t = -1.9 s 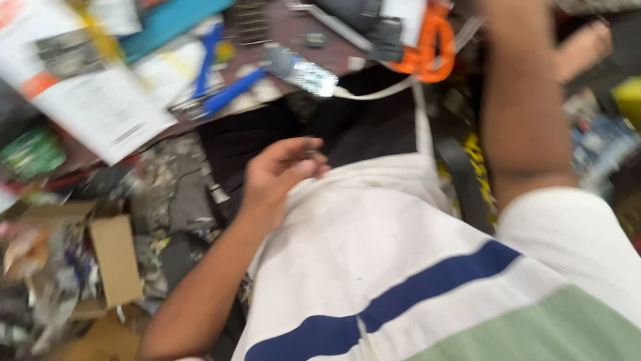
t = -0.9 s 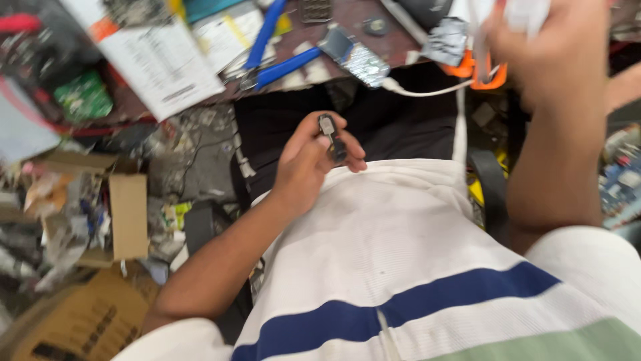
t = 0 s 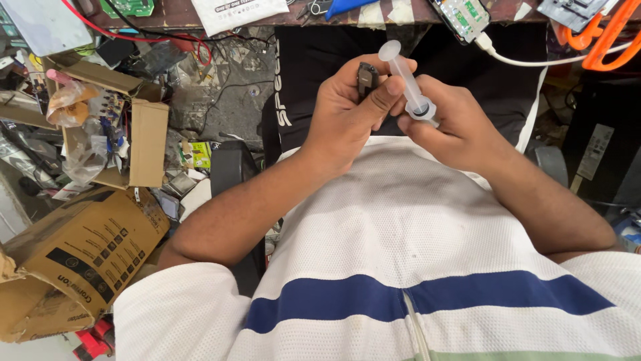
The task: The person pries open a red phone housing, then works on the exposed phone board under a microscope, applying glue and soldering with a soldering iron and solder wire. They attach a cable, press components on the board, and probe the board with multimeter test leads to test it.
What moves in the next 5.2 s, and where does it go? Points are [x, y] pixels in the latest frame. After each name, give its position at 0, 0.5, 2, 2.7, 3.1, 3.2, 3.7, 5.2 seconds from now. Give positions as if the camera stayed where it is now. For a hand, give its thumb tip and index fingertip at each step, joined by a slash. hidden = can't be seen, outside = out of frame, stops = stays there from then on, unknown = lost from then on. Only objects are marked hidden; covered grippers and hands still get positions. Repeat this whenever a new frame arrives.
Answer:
small black phone speaker module: [367, 80] [378, 81] [403, 92] [405, 92] [405, 91] [404, 90] [404, 90] [394, 84]
flux syringe barrel with blue label: [422, 111] [436, 100] [441, 161] [440, 162] [442, 160] [443, 159] [440, 158] hidden
translucent syringe plunger: [404, 77] [452, 67] [553, 307] [551, 310] [557, 308] [558, 306] [565, 301] hidden
left hand: [394, 85]/[408, 71] [403, 90]/[414, 63] [408, 124]/[408, 59] [408, 123]/[412, 60] [409, 124]/[413, 59] [407, 123]/[411, 59] [406, 124]/[408, 61] [392, 102]/[396, 80]
right hand: [404, 125]/[399, 110] [470, 81]/[417, 91] [575, 347]/[493, 252] [569, 351]/[491, 255] [589, 355]/[495, 255] [590, 351]/[493, 255] [601, 343]/[501, 248] unknown

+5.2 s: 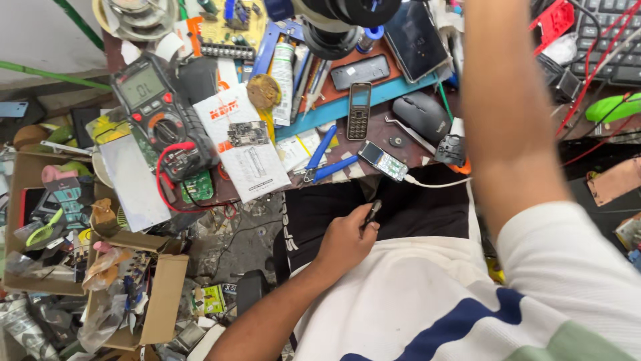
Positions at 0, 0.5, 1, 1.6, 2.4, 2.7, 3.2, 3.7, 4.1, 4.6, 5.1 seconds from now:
small black phone speaker module: [372, 213] [371, 216] hidden hidden [403, 261] [443, 291] [431, 276] [411, 263] [383, 261] stops
black soldering iron: hidden hidden [580, 58] [563, 159] [533, 203] [529, 195] [508, 210] [520, 193] [512, 202] [510, 199] [506, 196]
blue spool of solder wire: [370, 38] [370, 38] [370, 38] [384, 67] [441, 202] [451, 215] [449, 215] [428, 204] [403, 197] stops
left hand: [373, 225]/[372, 210] [365, 231]/[373, 226] [391, 125]/[377, 123] [392, 77]/[383, 70] [456, 230]/[418, 241] [470, 233]/[434, 259] [472, 239]/[430, 255] [449, 223]/[416, 244] [425, 217]/[394, 237] stops

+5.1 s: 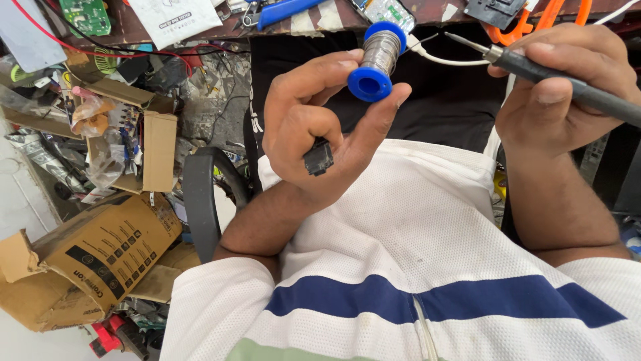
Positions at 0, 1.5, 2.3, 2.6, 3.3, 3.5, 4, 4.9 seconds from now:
small black phone speaker module: [319, 156] hidden [425, 50] [436, 66] [438, 71] [438, 71] [436, 71] [434, 74]
black soldering iron: [561, 84] [600, 57] [552, 131] [538, 143] [529, 140] [528, 136] [525, 136] [534, 129]
left hand: [401, 99]/[343, 124] outside [423, 109]/[412, 32] [433, 128]/[418, 53] [439, 126]/[421, 49] [436, 130]/[415, 59] [439, 122]/[413, 60] [438, 121]/[416, 54]
right hand: [544, 96]/[534, 48] [595, 66]/[590, 17] [545, 132]/[558, 100] [527, 148]/[530, 123] [512, 142]/[525, 118] [515, 138]/[520, 115] [511, 140]/[523, 115] [536, 137]/[545, 113]

